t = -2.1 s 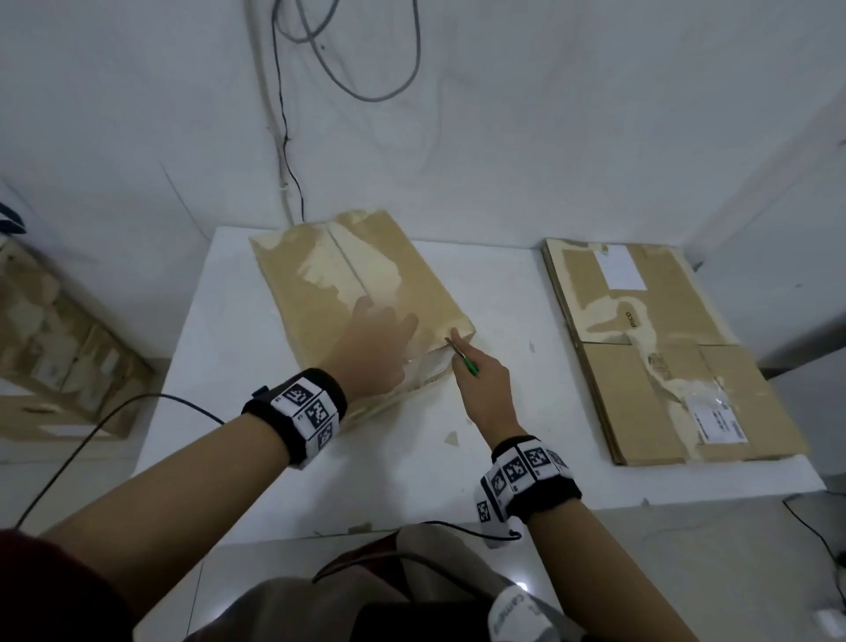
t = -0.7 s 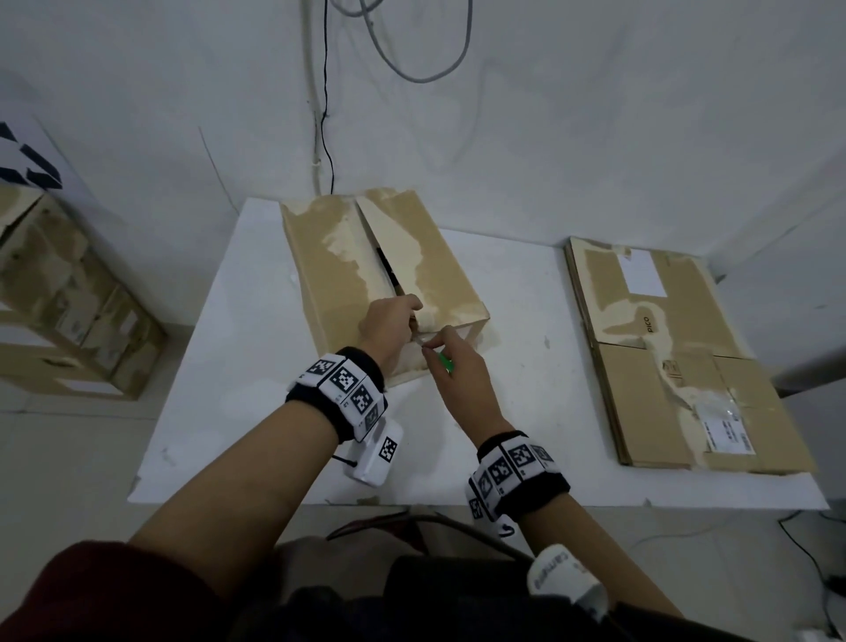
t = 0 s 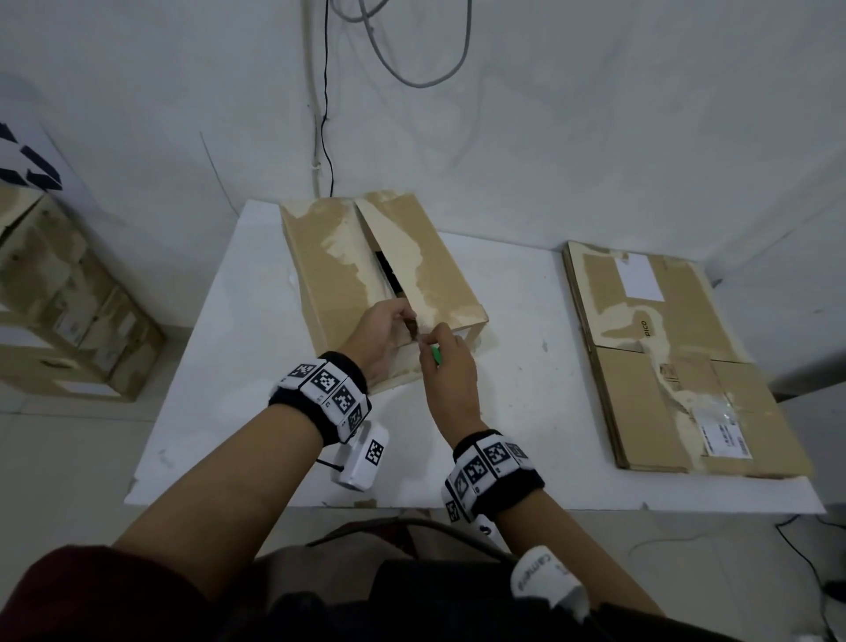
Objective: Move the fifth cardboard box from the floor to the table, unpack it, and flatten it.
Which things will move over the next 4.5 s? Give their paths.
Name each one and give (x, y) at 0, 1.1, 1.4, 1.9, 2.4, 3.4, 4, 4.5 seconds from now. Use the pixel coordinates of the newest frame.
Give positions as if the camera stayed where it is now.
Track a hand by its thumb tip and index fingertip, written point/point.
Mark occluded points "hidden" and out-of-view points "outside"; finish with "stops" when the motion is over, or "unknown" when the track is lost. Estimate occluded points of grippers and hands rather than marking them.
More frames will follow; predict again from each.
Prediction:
taped brown cardboard box: (378, 281) (377, 283) (398, 322) (352, 335) (348, 338) (360, 311) (365, 274) (357, 296)
green-handled knife: (434, 349) (497, 334) (525, 314) (491, 332) (472, 335) (501, 344) (500, 335) (500, 314)
left hand: (422, 314)/(420, 310) (414, 302)/(384, 292) (362, 322)/(360, 301) (424, 405)/(436, 344) (425, 402)/(425, 341) (427, 380)/(440, 330) (454, 330)/(415, 336) (457, 336)/(426, 310)
right hand: (425, 345)/(424, 349) (493, 337)/(476, 342) (519, 310)/(500, 302) (487, 323)/(490, 334) (455, 346)/(448, 344) (482, 346)/(477, 345) (503, 330)/(497, 330) (491, 310)/(492, 305)

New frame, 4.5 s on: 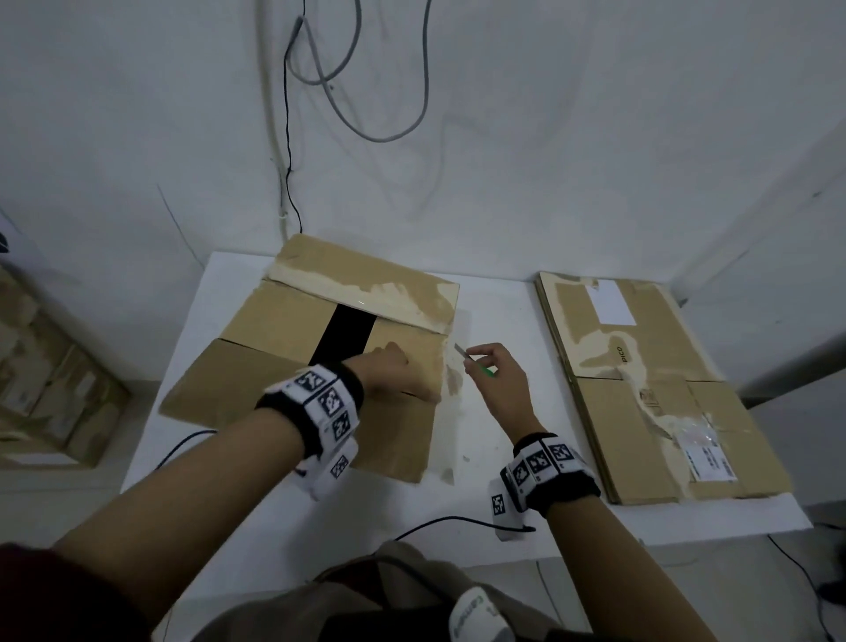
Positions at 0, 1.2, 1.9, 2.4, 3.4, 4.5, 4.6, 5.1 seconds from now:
taped brown cardboard box: (330, 355) (332, 364) (330, 368) (329, 367) (348, 360) (338, 353) (339, 354) (347, 345)
green-handled knife: (478, 361) (462, 324) (457, 300) (448, 309) hidden hidden hidden (492, 397)
left hand: (436, 390)/(403, 361) (406, 321)/(417, 318) (411, 312)/(413, 310) (420, 287)/(412, 309) (338, 295)/(292, 248) (244, 335)/(217, 330) (268, 354)/(238, 333) (233, 332)/(230, 328)
right hand: (469, 358)/(470, 352) (448, 326)/(452, 331) (461, 301)/(460, 307) (444, 309)/(448, 316) (364, 283)/(401, 250) (432, 354)/(444, 329) (404, 374)/(438, 331) (385, 435)/(416, 413)

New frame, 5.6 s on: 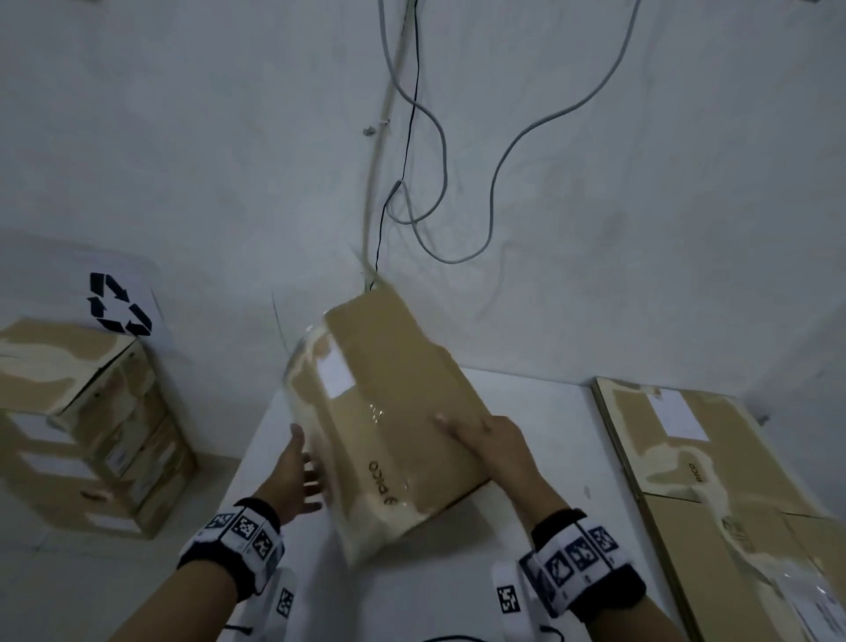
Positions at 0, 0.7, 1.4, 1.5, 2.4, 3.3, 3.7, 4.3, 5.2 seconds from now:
taped brown cardboard box: (386, 417) (448, 421) (437, 422) (438, 421) (440, 401) (391, 427) (404, 430) (400, 432) (398, 416)
left hand: (297, 422)/(321, 455) (482, 408)/(449, 357) (385, 416)/(358, 457) (396, 374)/(380, 415) (465, 417)/(404, 347) (357, 404)/(368, 414) (377, 401)/(384, 413) (351, 407)/(317, 453) (390, 346)/(405, 358)
right hand: (436, 419)/(449, 428) (497, 398)/(500, 422) (471, 398)/(486, 401) (473, 399)/(486, 402) (479, 361)/(492, 353) (434, 416)/(458, 367) (444, 423)/(471, 371) (446, 413)/(475, 372) (475, 357)/(466, 372)

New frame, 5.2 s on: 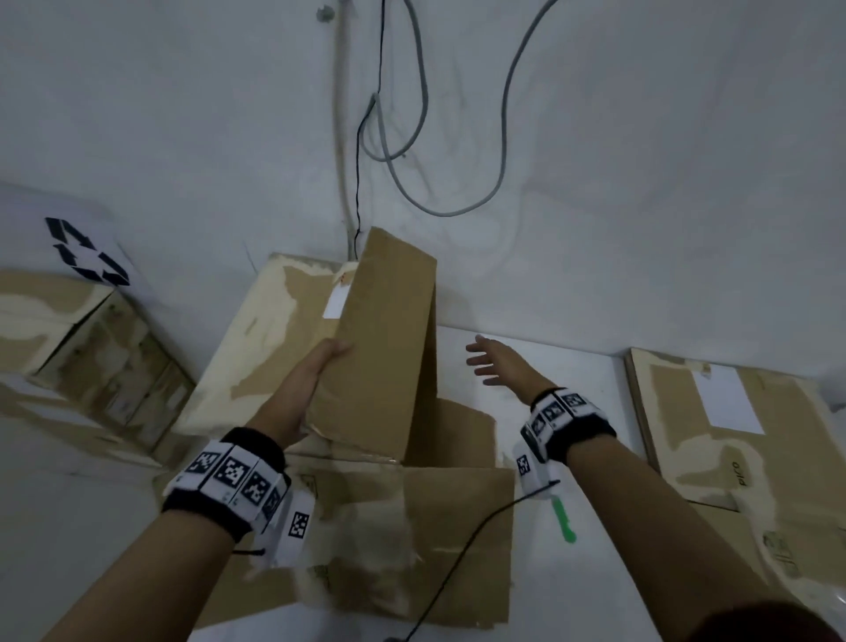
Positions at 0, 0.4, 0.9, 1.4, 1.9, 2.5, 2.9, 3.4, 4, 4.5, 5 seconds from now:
taped brown cardboard box: (357, 430) (355, 431) (381, 439) (398, 458) (391, 459) (391, 455) (387, 463) (392, 462) (393, 456) (403, 451) (393, 461)
left hand: (350, 338)/(371, 352) (340, 346)/(357, 363) (371, 340)/(393, 355) (438, 457)/(436, 452) (370, 509)/(366, 470) (369, 509)/(364, 468) (369, 572)/(367, 518) (374, 459)/(372, 427) (392, 403)/(388, 386) (397, 351)/(390, 328) (357, 420)/(345, 391)
right hand: (475, 337)/(465, 351) (427, 367)/(420, 388) (472, 390)/(478, 390) (484, 433)/(497, 417) (428, 512)/(445, 472) (426, 514)/(439, 473) (401, 570)/(420, 522) (422, 467)/(437, 435) (422, 414)/(436, 390) (426, 356)/(446, 336) (466, 441)/(484, 415)

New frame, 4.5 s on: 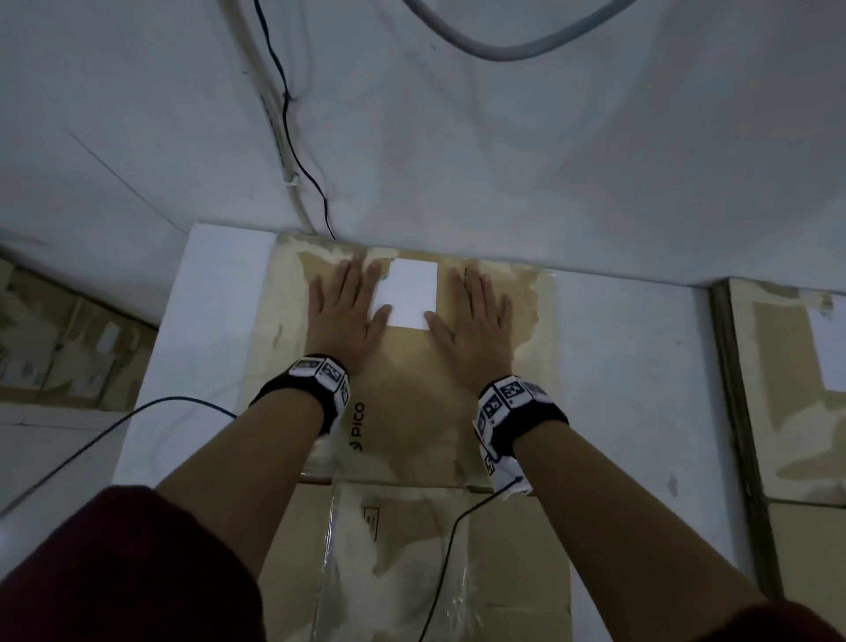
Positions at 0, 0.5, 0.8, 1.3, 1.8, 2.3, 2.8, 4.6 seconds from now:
taped brown cardboard box: (407, 457) (394, 479) (396, 480) (387, 520) (442, 641) outside outside hidden
left hand: (386, 309)/(372, 266) (336, 430)/(312, 382) (306, 455)/(277, 416) (256, 489)/(226, 492) (264, 587)/(272, 580) (645, 554)/(641, 528) outside/(841, 481) unknown
right hand: (432, 313)/(458, 273) (499, 448)/(521, 402) (509, 475)/(527, 431) (561, 497)/(563, 489) (646, 607)/(656, 560) outside outside unknown

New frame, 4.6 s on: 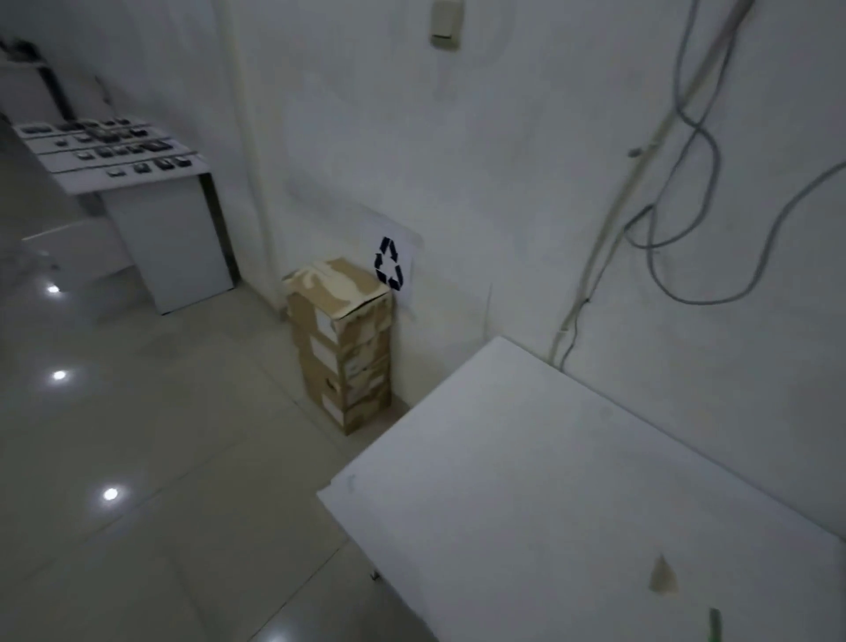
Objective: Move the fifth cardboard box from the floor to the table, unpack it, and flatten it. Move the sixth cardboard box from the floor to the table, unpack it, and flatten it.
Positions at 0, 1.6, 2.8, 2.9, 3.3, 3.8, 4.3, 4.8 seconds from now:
taped brown cardboard box: (338, 297) (338, 297) (368, 295) (379, 291) (445, 335) (532, 376) (564, 450) (556, 468)

